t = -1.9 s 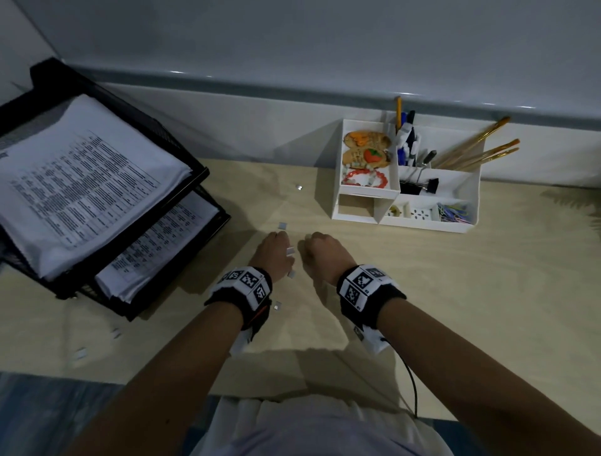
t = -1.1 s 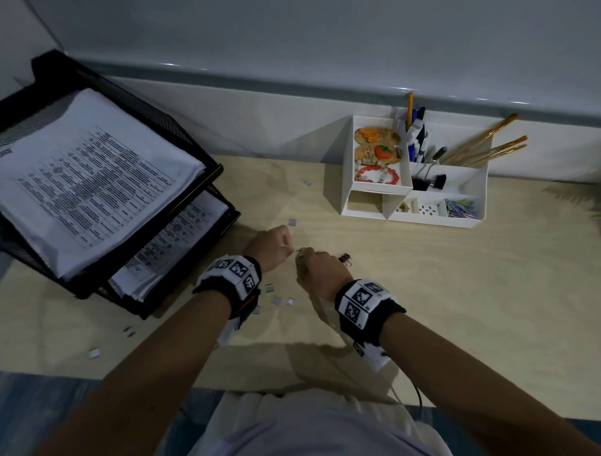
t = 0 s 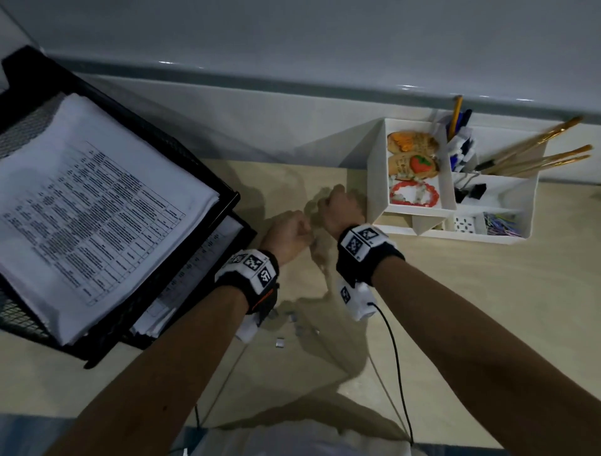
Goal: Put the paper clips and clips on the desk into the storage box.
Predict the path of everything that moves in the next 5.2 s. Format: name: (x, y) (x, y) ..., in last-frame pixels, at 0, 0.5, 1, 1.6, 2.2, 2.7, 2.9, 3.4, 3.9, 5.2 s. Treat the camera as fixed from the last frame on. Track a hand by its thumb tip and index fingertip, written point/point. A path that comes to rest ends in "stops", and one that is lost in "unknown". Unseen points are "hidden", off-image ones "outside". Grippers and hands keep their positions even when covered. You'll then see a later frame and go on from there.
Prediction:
bunch of small silver clips: hidden hidden hidden hidden (428, 273) (470, 227) (470, 225) stops
left hand: (312, 232)/(307, 236) (307, 232)/(300, 239) (277, 272)/(271, 284) (287, 297)/(276, 301) (439, 256)/(443, 270) (463, 221)/(479, 213) (472, 219)/(487, 211) (481, 198)/(489, 205) (356, 270)/(364, 285) (248, 292)/(257, 306)
right hand: (324, 199)/(333, 199) (315, 198)/(318, 212) (328, 279)/(335, 294) (318, 322)/(329, 325) (489, 261)/(489, 271) (492, 216)/(481, 219) (491, 217)/(483, 220) (495, 212)/(490, 220) (408, 273)/(400, 283) (295, 332)/(303, 323)

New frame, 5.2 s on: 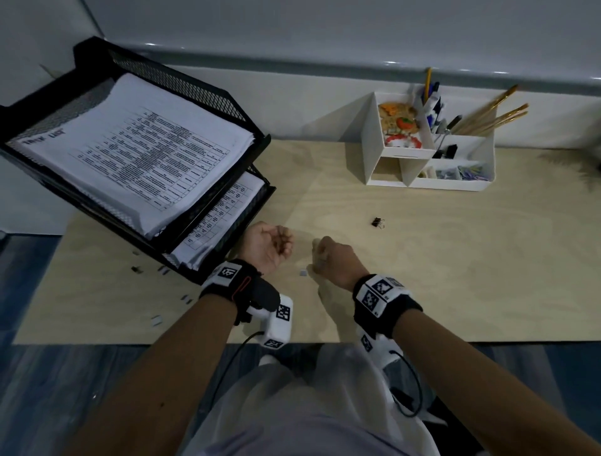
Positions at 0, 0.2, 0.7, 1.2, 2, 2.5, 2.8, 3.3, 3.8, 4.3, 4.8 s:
bunch of small metal clips: hidden hidden (339, 247) hidden hidden hidden hidden hidden hidden (173, 300) (181, 298)
left hand: (275, 229)/(285, 234) (303, 252)/(298, 257) (300, 251)/(297, 263) (190, 273)/(187, 291) (182, 261)/(161, 271) (173, 262)/(151, 273) (182, 263)/(161, 273) (158, 260)/(152, 285) (170, 315)/(159, 295) (102, 281)/(101, 292) (142, 265)/(132, 254)
right hand: (316, 263)/(322, 258) (323, 262)/(325, 263) (333, 233)/(333, 240) (239, 278)/(236, 263) (222, 262)/(225, 252) (211, 263)/(225, 265) (219, 281)/(223, 281) (210, 263)/(215, 283) (188, 298)/(193, 280) (169, 282)/(160, 295) (157, 281)/(162, 260)

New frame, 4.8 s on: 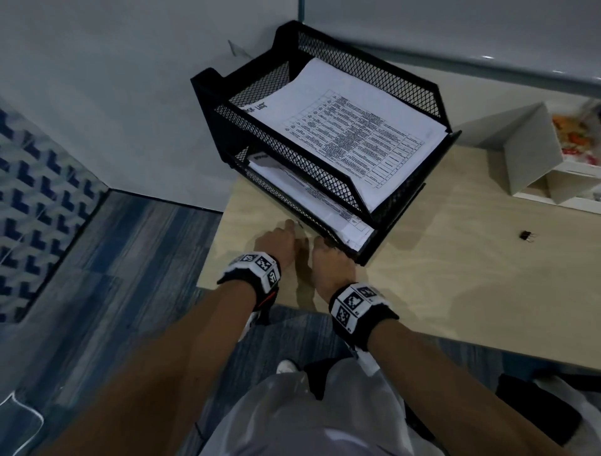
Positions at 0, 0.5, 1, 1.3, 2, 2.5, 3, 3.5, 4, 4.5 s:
bunch of small metal clips: (356, 274) (360, 274) (364, 273) (363, 278) (390, 271) (436, 269) outside outside outside outside
left hand: (301, 237)/(288, 226) (273, 216)/(273, 224) (291, 225)/(283, 217) (290, 231)/(284, 220) (306, 243)/(290, 254) (369, 262)/(369, 276) (539, 214)/(556, 217) outside outside (595, 198)/outside
right hand: (321, 254)/(322, 236) (319, 256)/(316, 259) (359, 254)/(356, 265) (350, 261)/(351, 273) (368, 254)/(378, 267) (413, 248)/(420, 262) (584, 240)/(587, 244) outside outside outside

